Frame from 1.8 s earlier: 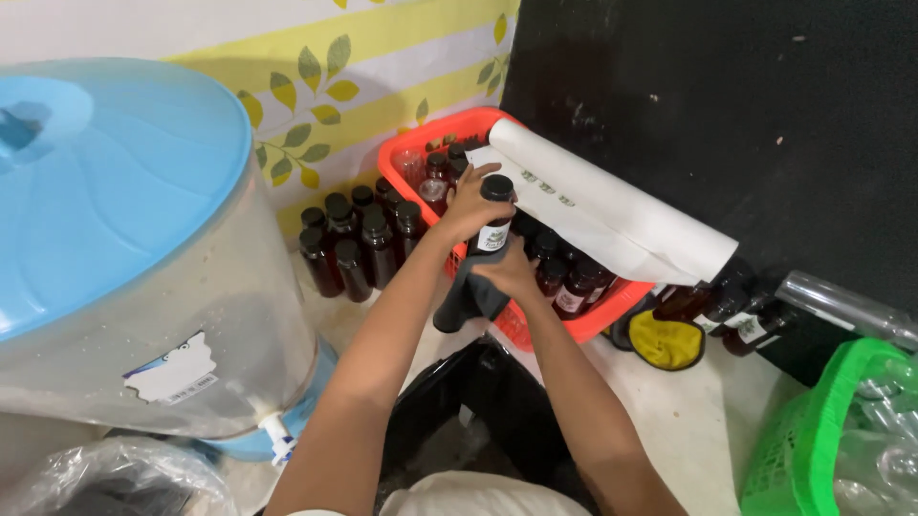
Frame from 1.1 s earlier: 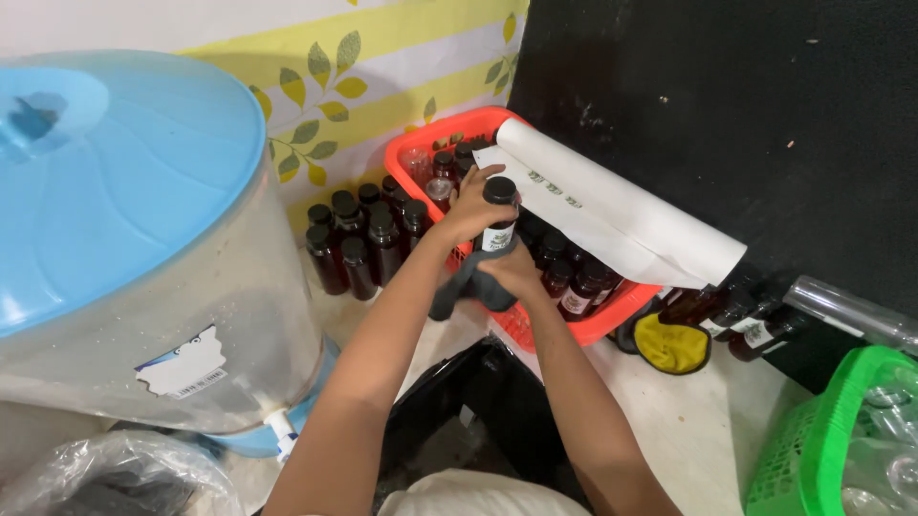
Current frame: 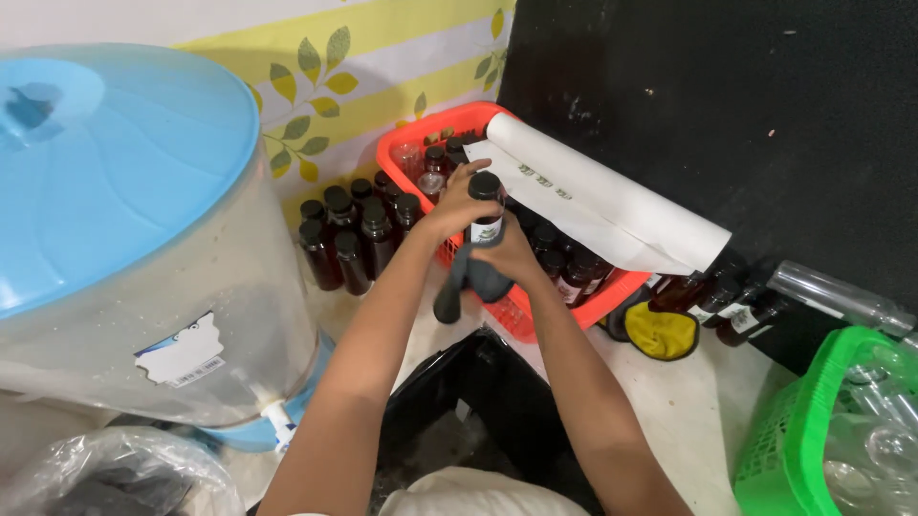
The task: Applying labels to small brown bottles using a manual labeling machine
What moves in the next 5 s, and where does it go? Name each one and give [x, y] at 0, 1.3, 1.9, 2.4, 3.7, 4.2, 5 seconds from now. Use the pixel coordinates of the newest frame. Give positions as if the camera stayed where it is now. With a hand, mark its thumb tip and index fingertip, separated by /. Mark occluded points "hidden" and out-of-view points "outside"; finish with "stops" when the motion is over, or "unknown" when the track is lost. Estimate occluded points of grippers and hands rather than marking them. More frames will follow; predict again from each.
left hand: [504, 212]/[500, 184] [514, 197]/[499, 186] [507, 204]/[502, 188] [516, 217]/[507, 194] [522, 222]/[504, 175] [525, 223]/[509, 179] [514, 223]/[503, 181]
right hand: [462, 256]/[472, 218] [458, 245]/[480, 213] [463, 230]/[476, 179] [456, 255]/[479, 219] [462, 262]/[497, 224] [460, 261]/[482, 240] [453, 259]/[495, 231]

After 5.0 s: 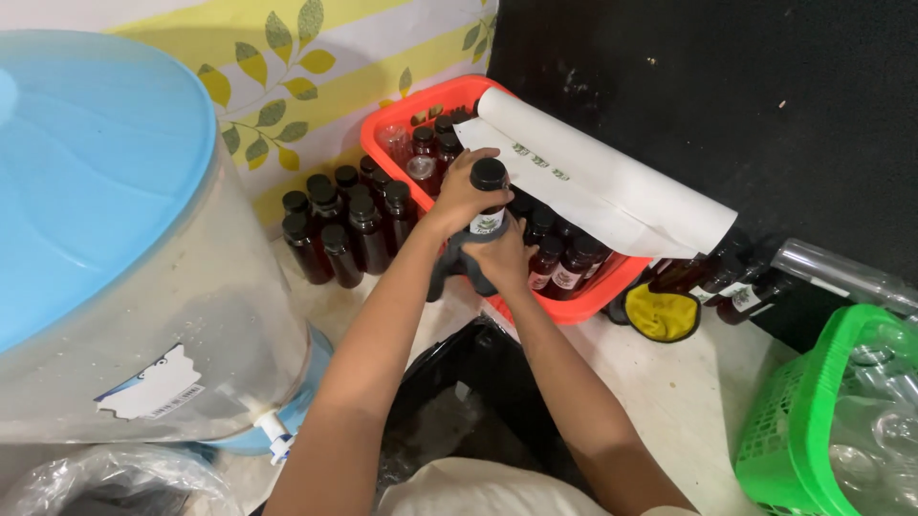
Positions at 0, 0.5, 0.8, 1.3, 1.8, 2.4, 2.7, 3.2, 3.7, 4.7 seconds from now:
dark grey cloth: [463, 261] [471, 253] [468, 271] [477, 248] [466, 273] [455, 273] [467, 248] [471, 274] [475, 252] [469, 274]
left hand: [514, 199]/[501, 154] [514, 203]/[509, 152] [507, 211]/[516, 164] [525, 198]/[502, 155] [522, 189]/[506, 164] [506, 196]/[497, 151] [507, 195]/[497, 149] [514, 204]/[520, 183] [519, 210]/[514, 145] [518, 213]/[521, 182]
right hand: [451, 239]/[494, 207] [460, 217]/[502, 164] [464, 253]/[474, 221] [466, 215]/[500, 172] [459, 249]/[490, 216] [455, 256]/[472, 240] [466, 214]/[502, 177] [470, 257]/[480, 230] [464, 226]/[484, 195] [460, 261]/[479, 229]

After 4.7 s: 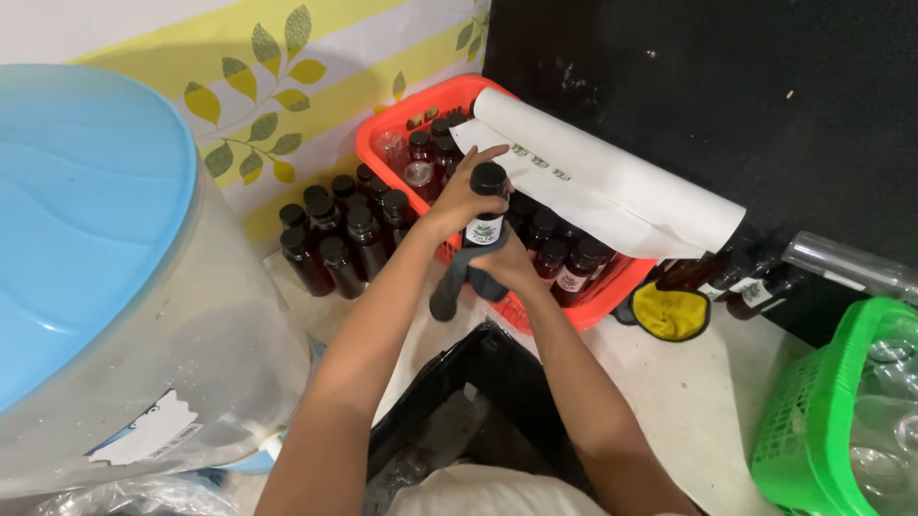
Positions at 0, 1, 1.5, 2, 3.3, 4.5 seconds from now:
left hand: [512, 212]/[514, 181] [504, 220]/[510, 194] [514, 213]/[508, 194] [513, 208]/[493, 158] [511, 201]/[490, 156] [508, 206]/[493, 171]
right hand: [457, 262]/[476, 229] [464, 265]/[494, 223] [459, 232]/[505, 182] [472, 238]/[505, 200] [468, 270]/[483, 247] [466, 238]/[497, 188]

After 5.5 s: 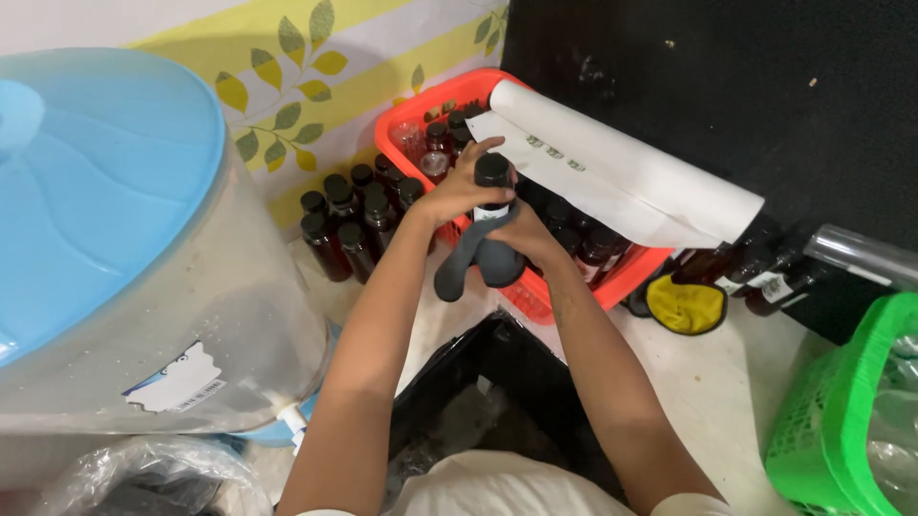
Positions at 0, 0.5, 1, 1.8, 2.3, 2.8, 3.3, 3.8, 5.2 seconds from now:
dark grey cloth: [479, 257] [475, 250] [465, 245] [479, 261] [474, 251] [479, 283] [477, 246] [481, 278] [480, 251]
left hand: [525, 198]/[510, 138] [522, 200]/[522, 148] [523, 208]/[521, 147] [530, 197]/[530, 155] [525, 200]/[518, 151] [521, 198]/[521, 162] [519, 201]/[518, 158] [518, 202]/[516, 166] [520, 198]/[512, 156]
right hand: [475, 235]/[485, 199] [478, 211]/[491, 157] [480, 212]/[511, 165] [474, 249]/[506, 207] [473, 217]/[501, 162] [472, 252]/[508, 228] [467, 214]/[519, 167] [473, 253]/[499, 215] [464, 222]/[483, 183]

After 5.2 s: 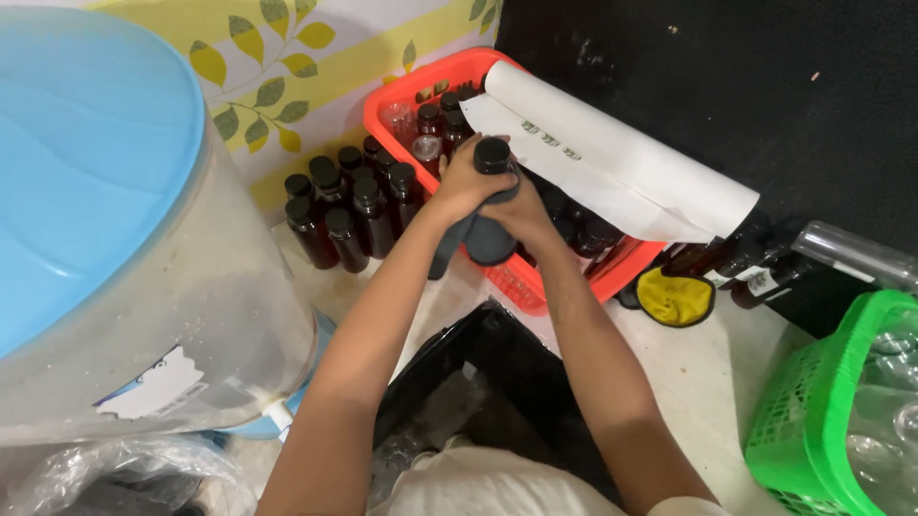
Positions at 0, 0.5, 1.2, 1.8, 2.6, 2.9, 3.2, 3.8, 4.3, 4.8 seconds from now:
dark grey cloth: [476, 236] [474, 261] [480, 271] [475, 250] [475, 246] [462, 252] [471, 251] [470, 250] [478, 237] [467, 253]
right hand: [460, 206]/[480, 165] [470, 233]/[485, 204] [471, 249]/[488, 219] [465, 232]/[486, 193] [461, 217]/[481, 187] [452, 225]/[491, 198] [458, 224]/[501, 177] [465, 236]/[504, 193] [461, 207]/[479, 160] [460, 234]/[505, 191]

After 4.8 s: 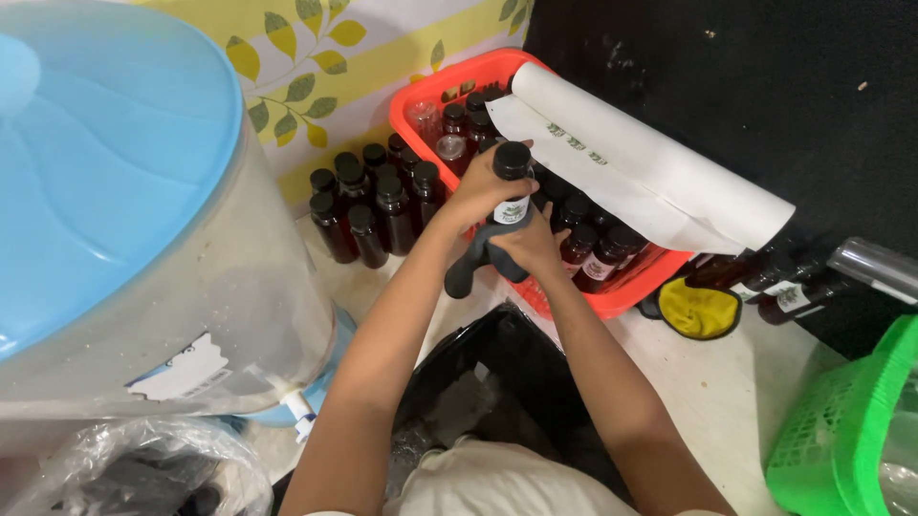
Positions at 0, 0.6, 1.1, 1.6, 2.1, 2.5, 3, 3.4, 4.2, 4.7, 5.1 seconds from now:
brown bottle with black cap and white label: [511, 201] [506, 191] [504, 201] [504, 195] [505, 195] [514, 181] [517, 184] [511, 187] [509, 201] [512, 202] [510, 191]
dark grey cloth: [482, 255] [485, 244] [482, 260] [483, 246] [489, 259] [487, 228] [489, 226] [489, 229] [487, 248] [495, 271] [488, 242]
left hand: [538, 190]/[534, 150] [540, 189]/[528, 156] [530, 194]/[522, 154] [535, 193]/[525, 159] [535, 162]/[525, 147] [539, 168]/[535, 146] [547, 173]/[541, 145] [541, 174]/[534, 151] [542, 197]/[535, 171] [546, 195]/[535, 141] [547, 192]/[534, 141]
right hand: [476, 236]/[523, 196] [472, 210]/[518, 164] [476, 237]/[513, 198] [477, 220]/[506, 161] [482, 236]/[495, 201] [497, 190]/[504, 154] [518, 192]/[536, 154] [522, 193]/[525, 188] [479, 222]/[503, 181] [483, 249]/[505, 230] [485, 203]/[529, 141]

